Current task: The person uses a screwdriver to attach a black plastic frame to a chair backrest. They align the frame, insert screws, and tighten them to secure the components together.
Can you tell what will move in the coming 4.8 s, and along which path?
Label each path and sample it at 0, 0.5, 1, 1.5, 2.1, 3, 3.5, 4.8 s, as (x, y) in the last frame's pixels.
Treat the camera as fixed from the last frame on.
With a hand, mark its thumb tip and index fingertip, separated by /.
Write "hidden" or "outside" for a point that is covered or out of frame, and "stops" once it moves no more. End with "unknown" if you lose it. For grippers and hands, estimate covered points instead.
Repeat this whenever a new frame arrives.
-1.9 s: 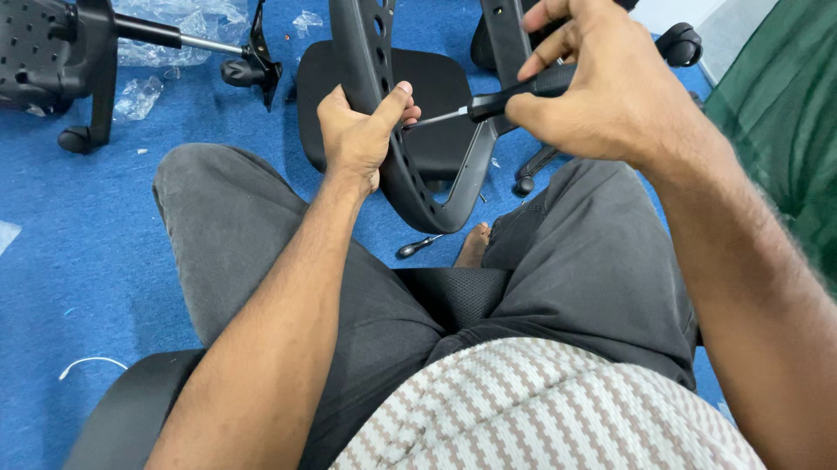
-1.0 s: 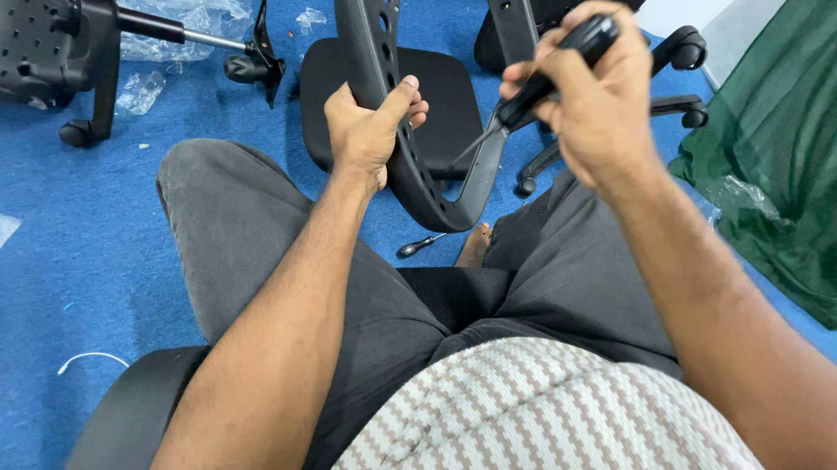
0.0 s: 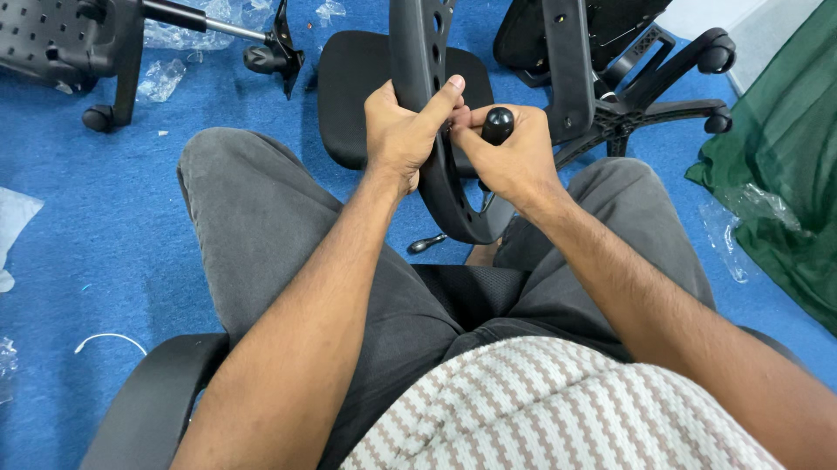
black plastic backrest frame: (437, 150) (438, 153) (417, 157) (398, 167) (394, 164) (394, 148) (447, 117) (391, 161)
large black-handled screwdriver: (497, 132) (493, 132) (502, 157) (474, 230) (464, 226) (494, 174) (495, 153) (528, 82)
left hand: (455, 82)/(447, 91) (458, 86)/(449, 95) (430, 91)/(398, 92) (400, 133)/(376, 121) (397, 128)/(372, 115) (406, 119)/(402, 114) (451, 140)/(466, 137) (393, 100)/(400, 96)
right hand: (454, 124)/(453, 134) (453, 132)/(459, 154) (510, 103)/(511, 114) (469, 195)/(476, 198) (456, 190)/(465, 196) (462, 114)/(459, 121) (456, 78)/(463, 92) (536, 29)/(572, 15)

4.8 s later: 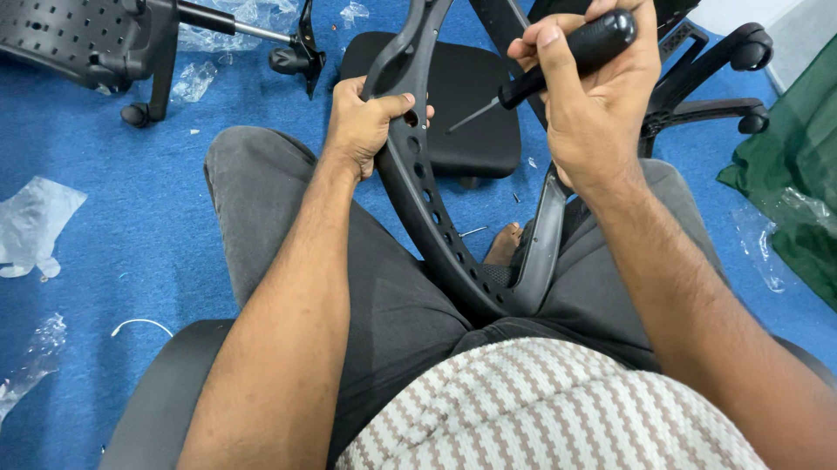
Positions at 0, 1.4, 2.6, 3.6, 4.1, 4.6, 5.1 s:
large black-handled screwdriver: (539, 78) (505, 67) (500, 83) (514, 92) (512, 80) (497, 72) (499, 74)
right hand: (547, 27)/(583, 12) (522, 21)/(558, 41) (515, 58)/(523, 33) (526, 89)/(528, 31) (527, 40)/(550, 24) (507, 31)/(520, 9) (511, 53)/(521, 4)

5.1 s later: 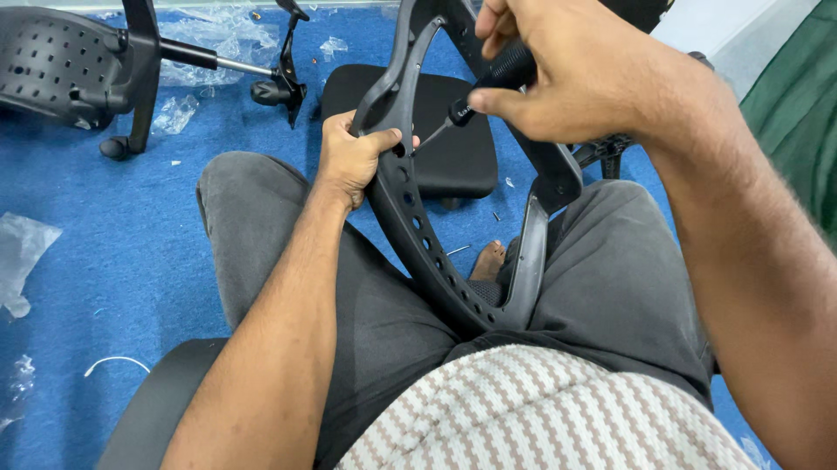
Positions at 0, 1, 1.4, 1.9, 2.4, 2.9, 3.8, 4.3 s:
large black-handled screwdriver: (477, 99) (482, 110) (486, 110) (481, 111) (480, 114) (482, 99) (476, 172) (446, 157)
right hand: (488, 80)/(494, 37) (486, 63)/(515, 40) (491, 78)/(521, 46) (489, 57)/(525, 32) (492, 88)/(512, 37) (484, 81)/(508, 8) (432, 156)/(444, 162) (426, 153)/(440, 168)

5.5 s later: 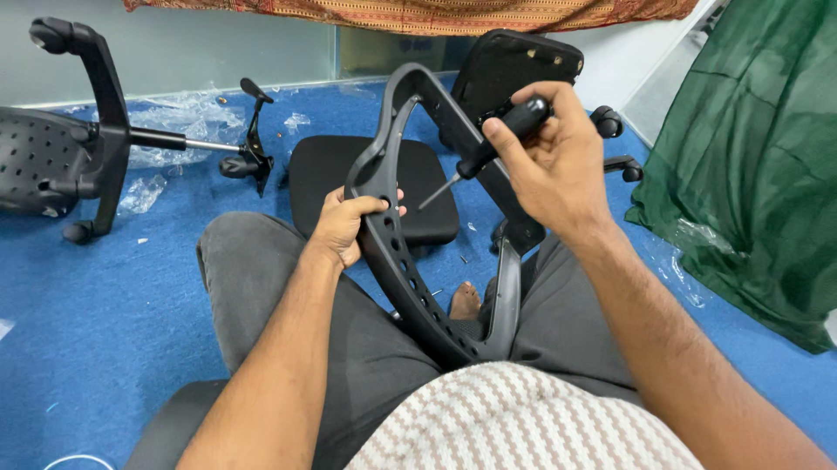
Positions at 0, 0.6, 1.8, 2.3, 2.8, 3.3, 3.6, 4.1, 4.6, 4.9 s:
large black-handled screwdriver: (484, 153) (461, 169) (455, 182) (458, 162) (470, 168) (465, 158) (484, 184) (436, 216) (421, 208) (426, 211)
right hand: (490, 128)/(515, 99) (466, 155)/(486, 126) (462, 173)/(468, 138) (455, 166)/(476, 131) (485, 145)/(505, 112) (483, 150)/(499, 100) (483, 142)/(491, 131) (399, 205)/(410, 209) (401, 212)/(398, 204) (402, 215)/(398, 208)

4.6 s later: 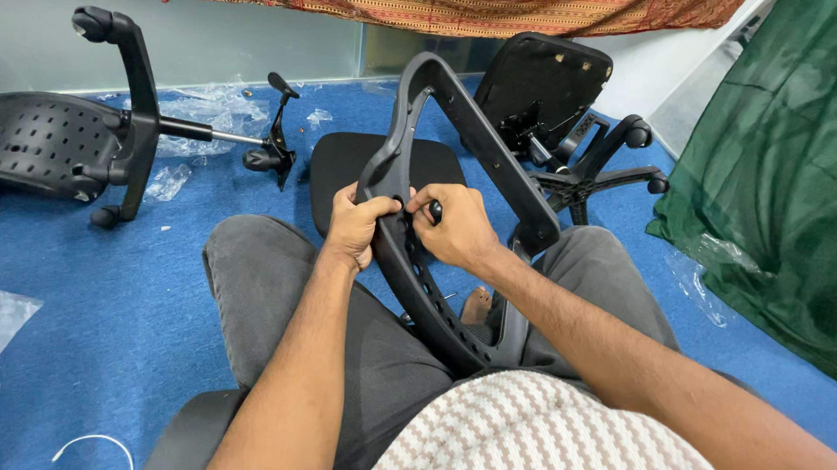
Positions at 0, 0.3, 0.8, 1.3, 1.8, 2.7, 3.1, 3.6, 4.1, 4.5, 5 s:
black plastic backrest frame: (392, 228) (392, 229) (392, 231) (391, 232) (391, 232) (390, 222) (375, 224) (343, 241) stops
large black-handled screwdriver: (434, 213) (439, 216) (442, 223) (466, 234) (462, 247) (428, 258) (411, 270) (434, 245) (428, 228) (432, 223) (446, 137)
left hand: (395, 203)/(402, 188) (393, 202)/(400, 187) (394, 203)/(400, 187) (390, 207)/(397, 188) (390, 205)/(397, 187) (389, 195)/(404, 170) (358, 103)/(402, 105) (327, 143)/(344, 96) (321, 153)/(339, 112) (320, 154)/(336, 112) (325, 154)/(342, 123)
right hand: (415, 215)/(411, 207) (415, 218)/(412, 212) (418, 228)/(417, 221) (453, 240)/(450, 214) (454, 227)/(459, 213) (392, 284)/(406, 264) (389, 302)/(420, 277) (412, 284)/(407, 232) (412, 243)/(418, 221) (414, 235)/(426, 211) (454, 152)/(489, 134)

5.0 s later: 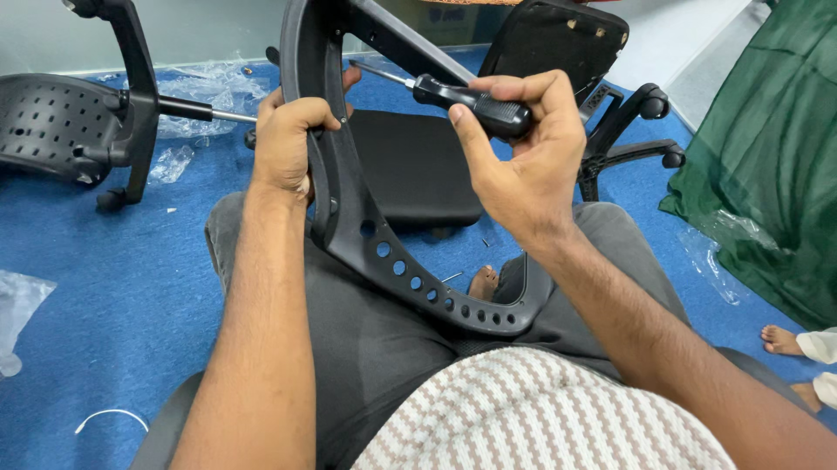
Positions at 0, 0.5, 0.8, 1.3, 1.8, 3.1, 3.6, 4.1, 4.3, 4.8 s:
large black-handled screwdriver: (451, 98) (448, 81) (439, 102) (431, 109) (401, 76) (371, 113) (383, 114) (371, 117) (387, 97) (395, 90)
right hand: (460, 114)/(497, 94) (450, 91)/(491, 46) (442, 104)/(478, 66) (419, 117)/(453, 81) (378, 84)/(413, 36) (380, 83)/(418, 83) (406, 89)/(421, 42) (387, 80)/(421, 48) (385, 97)/(386, 35) (390, 94)/(394, 31)

